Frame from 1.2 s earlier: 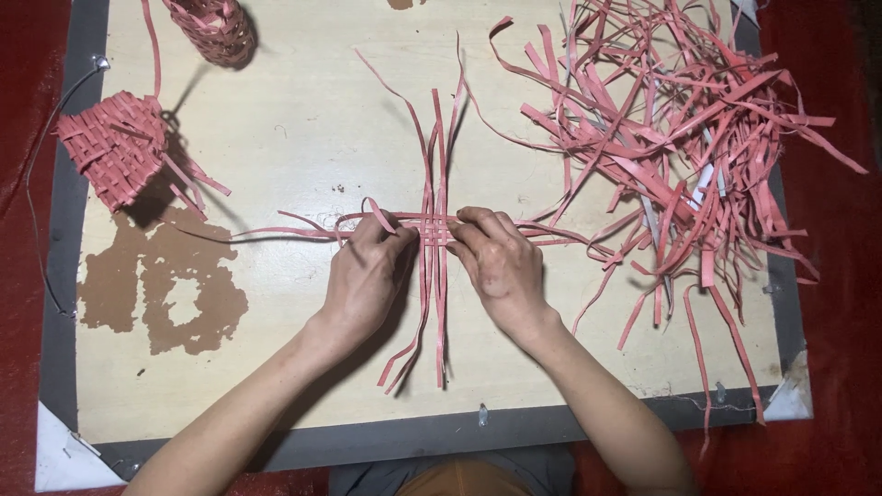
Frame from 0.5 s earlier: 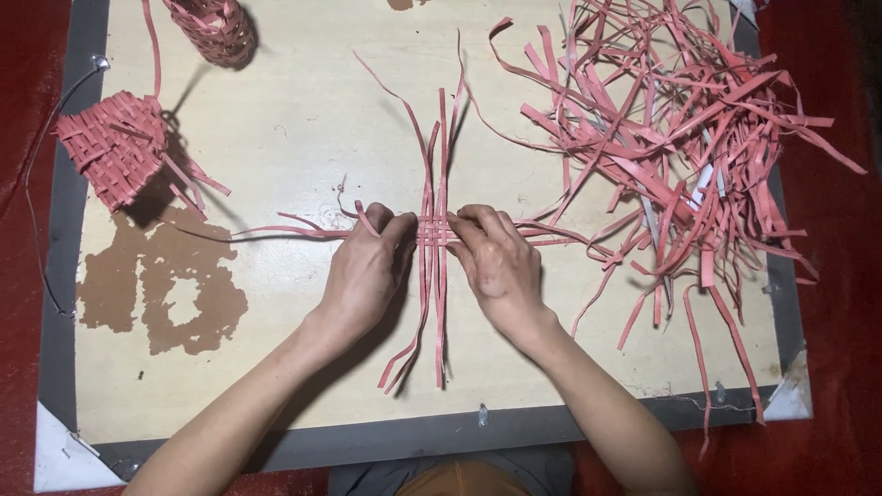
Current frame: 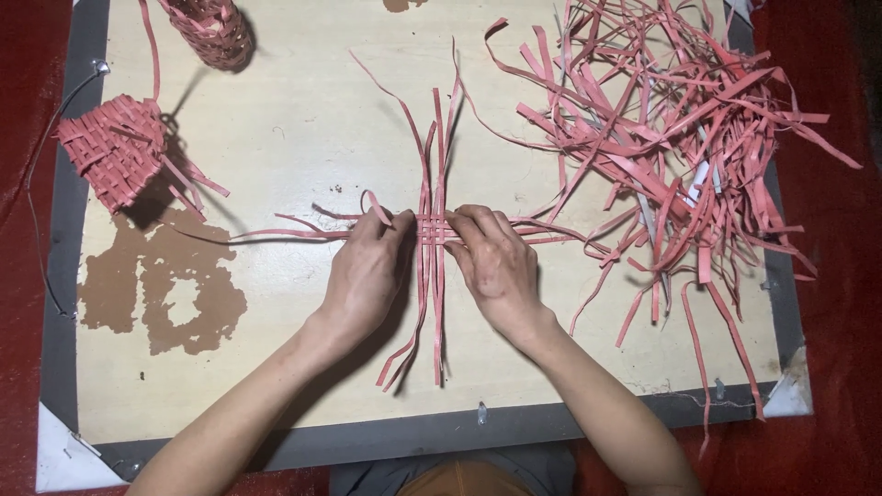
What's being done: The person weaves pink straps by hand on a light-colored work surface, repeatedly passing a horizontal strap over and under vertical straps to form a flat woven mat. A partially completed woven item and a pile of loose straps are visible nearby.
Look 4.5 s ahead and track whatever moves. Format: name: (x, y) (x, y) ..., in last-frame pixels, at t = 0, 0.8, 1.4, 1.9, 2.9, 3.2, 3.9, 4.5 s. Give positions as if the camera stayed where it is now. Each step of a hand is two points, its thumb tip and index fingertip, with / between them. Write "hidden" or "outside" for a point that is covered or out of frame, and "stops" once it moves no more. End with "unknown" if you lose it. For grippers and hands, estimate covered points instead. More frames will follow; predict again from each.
left hand: (400, 245)/(408, 223) (398, 242)/(416, 219) (404, 240)/(419, 220) (398, 238)/(425, 218) (403, 244)/(421, 238) (411, 244)/(422, 238) (411, 242)/(429, 224) (423, 273)/(438, 262)

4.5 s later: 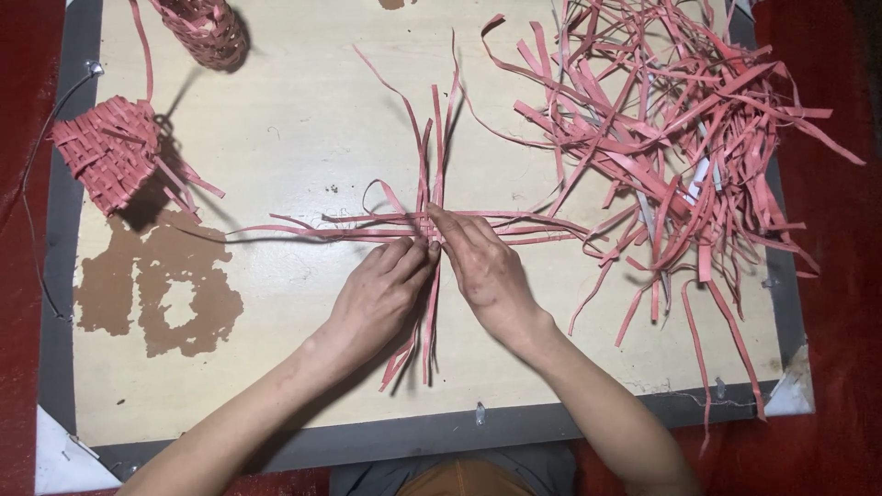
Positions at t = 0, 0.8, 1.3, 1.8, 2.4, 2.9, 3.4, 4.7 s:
loose pink strap: hidden hidden hidden hidden hidden (622, 15) (658, 47) (737, 11)
left hand: (415, 277)/(430, 265) (368, 284)/(405, 243) (395, 271)/(412, 222) (391, 272)/(412, 224) (486, 320)/(545, 276) (618, 109)/(596, 96) (689, 15)/(671, 32) (751, 156)/(728, 151)
right hand: (446, 245)/(430, 212) (417, 294)/(422, 233) (411, 294)/(422, 232) (412, 289)/(415, 228) (426, 282)/(426, 225) (447, 287)/(453, 298) (417, 298)/(433, 232) (447, 285)/(463, 288)

